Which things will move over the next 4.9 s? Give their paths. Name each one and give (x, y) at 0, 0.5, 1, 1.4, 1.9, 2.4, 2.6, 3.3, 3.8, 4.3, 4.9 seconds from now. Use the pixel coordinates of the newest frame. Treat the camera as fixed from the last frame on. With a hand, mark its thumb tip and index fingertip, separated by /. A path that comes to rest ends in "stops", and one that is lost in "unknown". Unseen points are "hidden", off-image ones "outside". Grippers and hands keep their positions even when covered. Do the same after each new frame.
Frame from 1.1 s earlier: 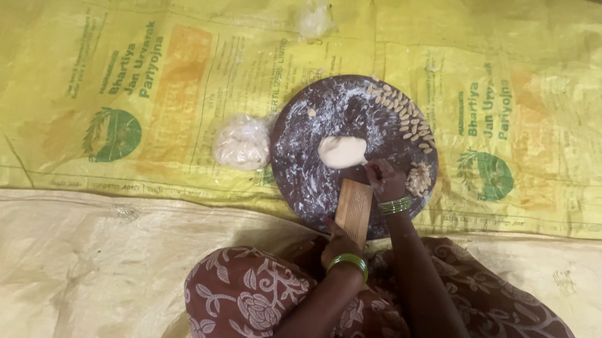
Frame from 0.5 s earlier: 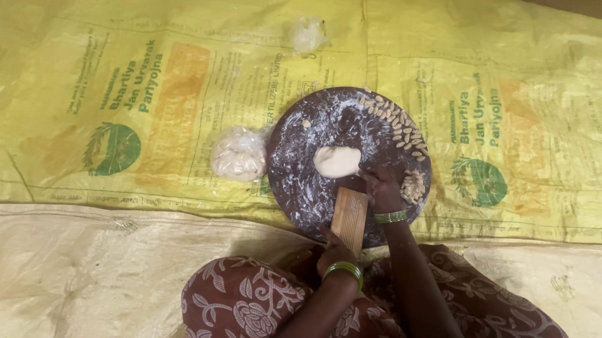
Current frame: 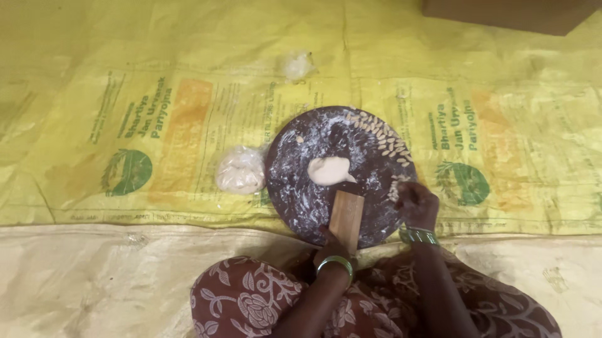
small pinch of dough: hidden hidden hidden hidden hidden (364, 219) (363, 221) (360, 220) (360, 209) (358, 207) hidden
left hand: (352, 257)/(317, 226) (353, 265)/(316, 225) (355, 263)/(316, 224) (357, 264)/(318, 224) (357, 266)/(321, 228) (360, 268)/(323, 227) (359, 269)/(322, 227) (357, 271)/(323, 226) stops
right hand: (402, 186)/(401, 185) (441, 201)/(440, 199) (429, 202)/(432, 197) (401, 200)/(402, 201) (371, 215)/(370, 209) (356, 217)/(356, 214) (357, 219)/(357, 213) (355, 220)/(361, 201) (362, 210)/(360, 204) (363, 201)/(362, 197) (381, 182)/(382, 175)

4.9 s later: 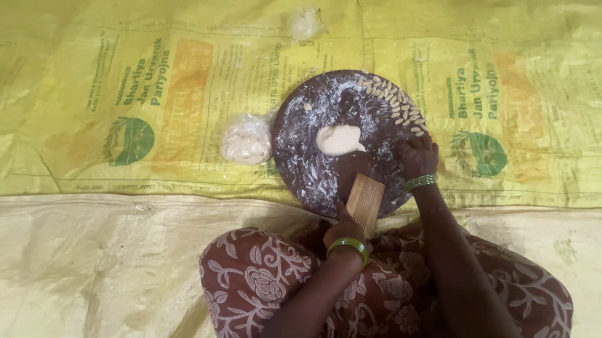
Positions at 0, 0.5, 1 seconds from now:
ridged wooden board: (364, 204) (363, 201) (359, 191)
left hand: (371, 247)/(336, 199) (364, 235)/(331, 201) (355, 222)/(336, 196)
right hand: (400, 152)/(401, 144) (452, 155)/(457, 149) (374, 157)/(370, 150)

